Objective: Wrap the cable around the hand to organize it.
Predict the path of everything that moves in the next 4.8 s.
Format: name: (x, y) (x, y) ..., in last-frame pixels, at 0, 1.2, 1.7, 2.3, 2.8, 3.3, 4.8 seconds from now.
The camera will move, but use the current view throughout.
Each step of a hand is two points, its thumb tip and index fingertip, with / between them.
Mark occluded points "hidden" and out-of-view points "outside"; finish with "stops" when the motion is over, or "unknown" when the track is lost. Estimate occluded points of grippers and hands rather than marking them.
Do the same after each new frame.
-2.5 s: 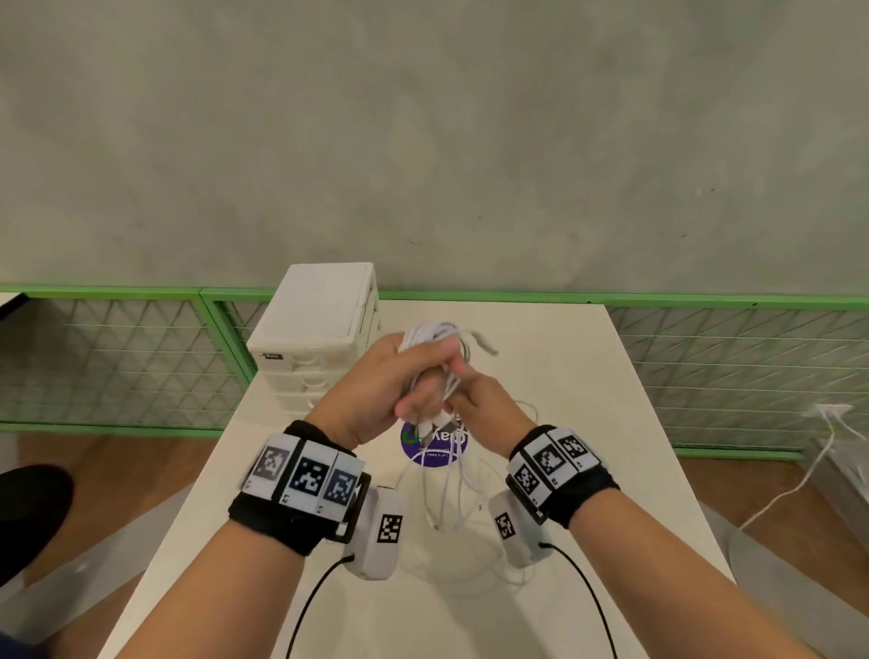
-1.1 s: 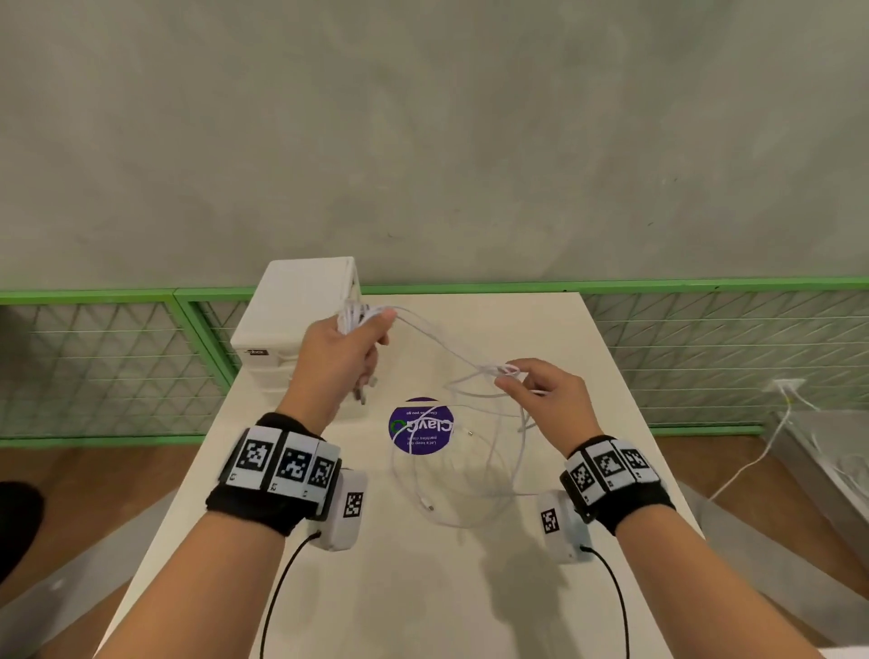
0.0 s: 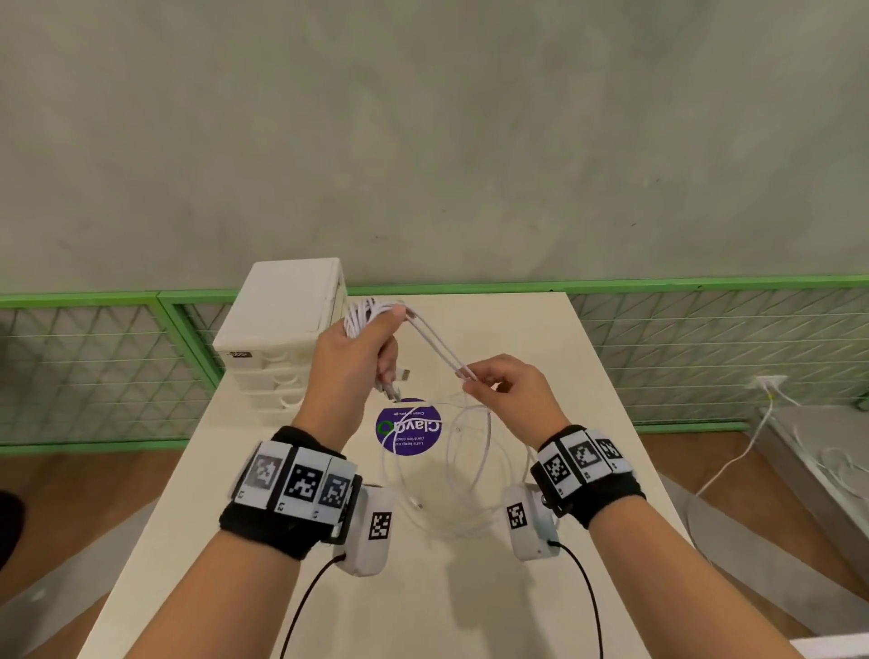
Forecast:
white cable bundle: (369, 321) (331, 320) (338, 294) (360, 343) (393, 381) (370, 343) (372, 405)
left hand: (396, 306)/(408, 327) (360, 304)/(373, 327) (353, 270)/(366, 293) (406, 337)/(393, 350) (426, 389)/(400, 402) (402, 336)/(386, 355) (401, 409)/(371, 425)
right hand: (465, 383)/(460, 373) (515, 359)/(504, 356) (487, 377)/(484, 371) (476, 354)/(469, 362) (497, 334)/(490, 343) (559, 382)/(551, 371) (623, 337)/(615, 333)

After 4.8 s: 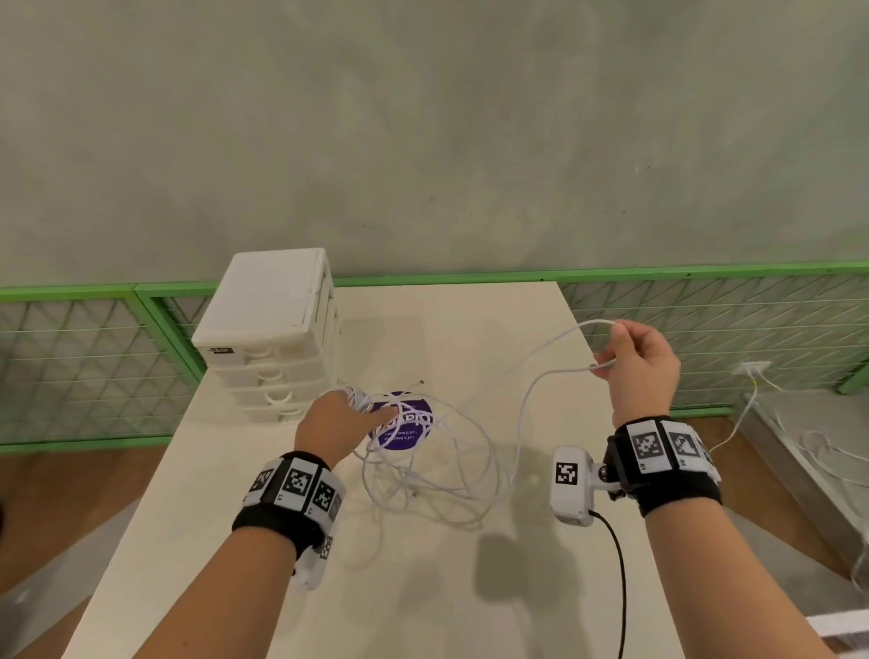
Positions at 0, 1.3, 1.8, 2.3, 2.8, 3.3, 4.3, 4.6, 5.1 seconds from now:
white cable bundle: (361, 402) (408, 417) (410, 386) (362, 382) (365, 397) (368, 394) (378, 360) (302, 344) (364, 364)
left hand: (391, 405)/(360, 422) (421, 434)/(410, 442) (453, 390)/(418, 405) (389, 375)/(371, 404) (387, 390)/(372, 420) (392, 390)/(371, 417) (407, 362)/(397, 375) (342, 352)/(336, 364) (395, 361)/(362, 389)
right hand: (618, 328)/(610, 324) (571, 382)/(577, 341) (455, 387)/(439, 383) (511, 355)/(499, 349) (503, 394)/(487, 369) (442, 425)/(432, 428) (379, 448)/(381, 409) (517, 393)/(501, 397) (431, 395)/(461, 315)

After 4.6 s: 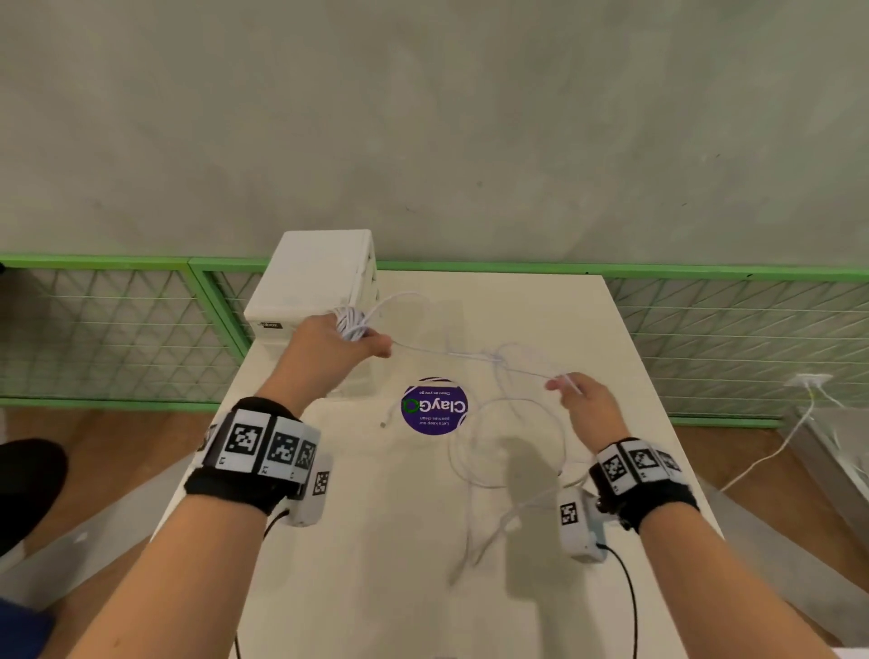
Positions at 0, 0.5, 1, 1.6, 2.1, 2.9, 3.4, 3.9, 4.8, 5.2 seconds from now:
white cable bundle: (350, 323) (410, 347) (443, 353) (339, 266) (420, 366) (393, 350) (418, 367) (394, 365) (401, 352) (420, 364)
left hand: (390, 334)/(384, 345) (441, 347)/(406, 372) (479, 360)/(438, 394) (352, 231)/(366, 267) (468, 386)/(440, 400) (426, 353)/(400, 370) (458, 382)/(426, 394) (429, 361)/(403, 389) (433, 346)/(411, 374) (455, 361)/(429, 391)
right hand: (560, 388)/(543, 391) (475, 383)/(510, 304) (455, 335)/(441, 339) (434, 426)/(426, 427) (465, 387)/(475, 382) (460, 410)/(467, 409) (460, 402)/(466, 415) (459, 408)/(463, 411) (521, 407)/(515, 358) (471, 405)/(474, 392)

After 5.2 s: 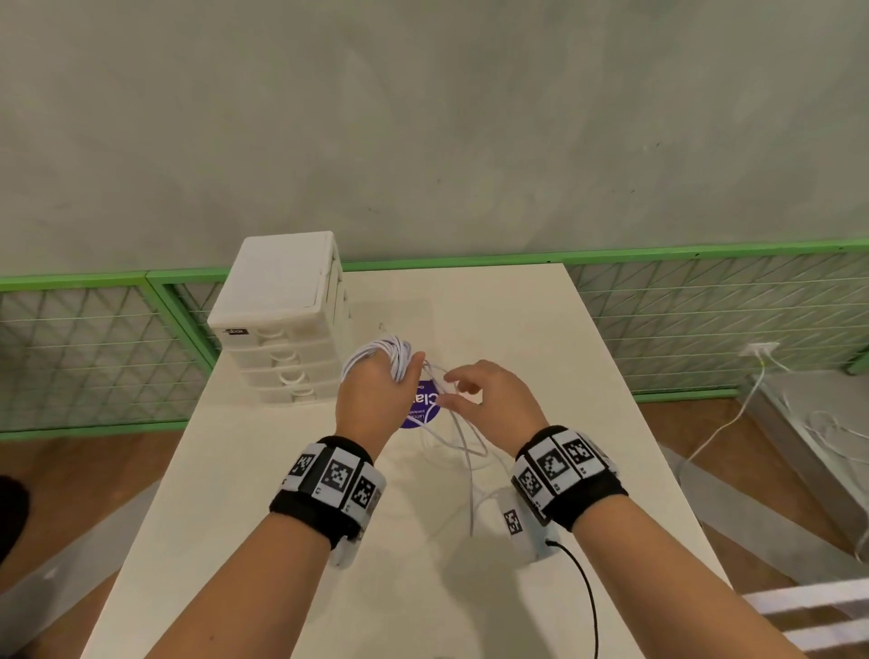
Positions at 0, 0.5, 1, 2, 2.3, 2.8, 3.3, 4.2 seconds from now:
white cable bundle: (387, 356) (299, 361) (382, 356) (323, 367) (414, 386) (392, 406) (407, 374) (391, 383)
left hand: (421, 350)/(397, 382) (330, 351)/(316, 384) (413, 347)/(394, 379) (350, 358)/(341, 385) (450, 384)/(431, 400) (413, 415)/(394, 426) (426, 380)/(404, 394) (413, 391)/(397, 402)
right hand: (439, 392)/(442, 380) (544, 377)/(543, 379) (423, 417)/(446, 396) (573, 416)/(552, 390) (457, 391)/(443, 392) (526, 303)/(510, 294) (432, 388)/(434, 384) (433, 375)/(420, 377)

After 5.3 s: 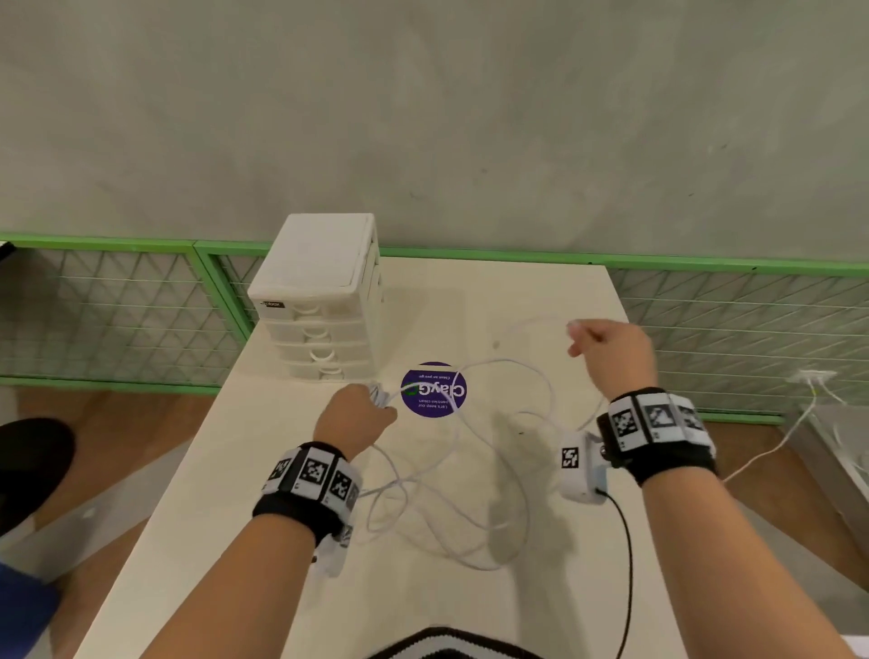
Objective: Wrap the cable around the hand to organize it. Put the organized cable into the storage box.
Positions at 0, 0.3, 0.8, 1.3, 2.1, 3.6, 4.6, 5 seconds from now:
white cable bundle: (379, 397) (414, 336) (407, 392) (469, 362) (438, 350) (437, 351) (451, 352) (439, 303)
left hand: (390, 412)/(374, 416) (442, 341)/(410, 357) (435, 423)/(391, 407) (497, 367)/(463, 391) (464, 331)/(448, 372) (470, 368)/(439, 378) (479, 363)/(450, 381) (453, 264)/(473, 286)
right hand: (572, 326)/(569, 330) (415, 417)/(444, 336) (519, 374)/(505, 370) (496, 357)/(472, 351) (478, 352)/(467, 350) (501, 378)/(498, 358) (502, 344)/(482, 341) (441, 412)/(444, 423)

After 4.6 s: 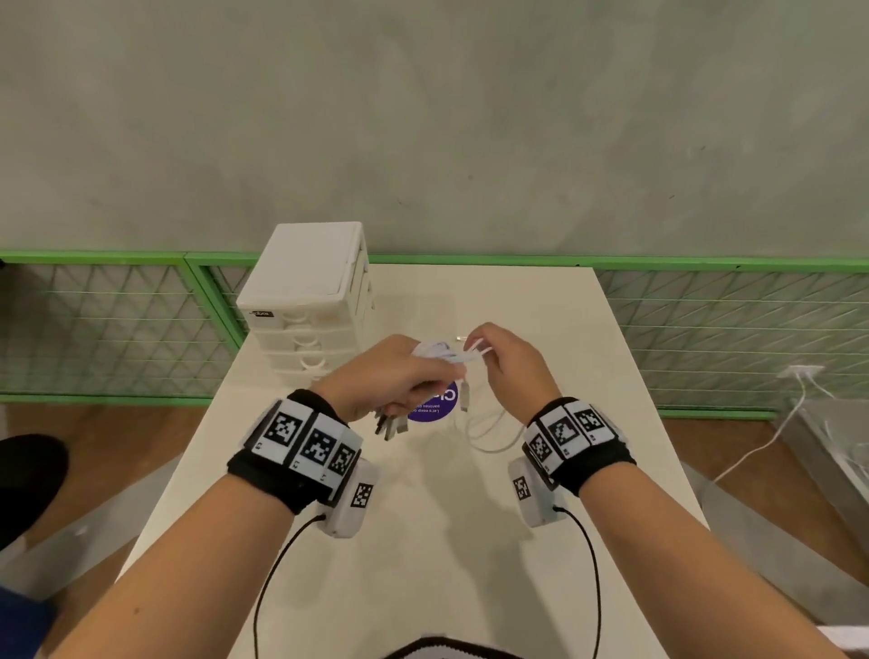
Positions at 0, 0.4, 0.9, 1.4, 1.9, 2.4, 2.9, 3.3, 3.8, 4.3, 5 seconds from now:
white cable bundle: (436, 356) (423, 308) (362, 307) (438, 354) (417, 282) (437, 380) (478, 361) (453, 382) (358, 365) (353, 328) (345, 332)
left hand: (462, 365)/(435, 384) (433, 269)/(454, 291) (419, 325)/(393, 316) (468, 368)/(457, 383) (427, 243)/(442, 269) (450, 326)/(452, 393) (501, 357)/(481, 375) (472, 353)/(468, 378) (345, 317)/(356, 346) (312, 362)/(312, 372) (304, 389)/(306, 394)
right hand: (487, 346)/(467, 344) (430, 416)/(433, 426) (437, 395)/(427, 403) (465, 327)/(459, 339) (460, 408)/(463, 421) (453, 365)/(450, 355) (514, 308)/(463, 312) (472, 324)/(448, 333) (364, 312)/(359, 322) (330, 296)/(342, 289) (321, 300)/(330, 285)

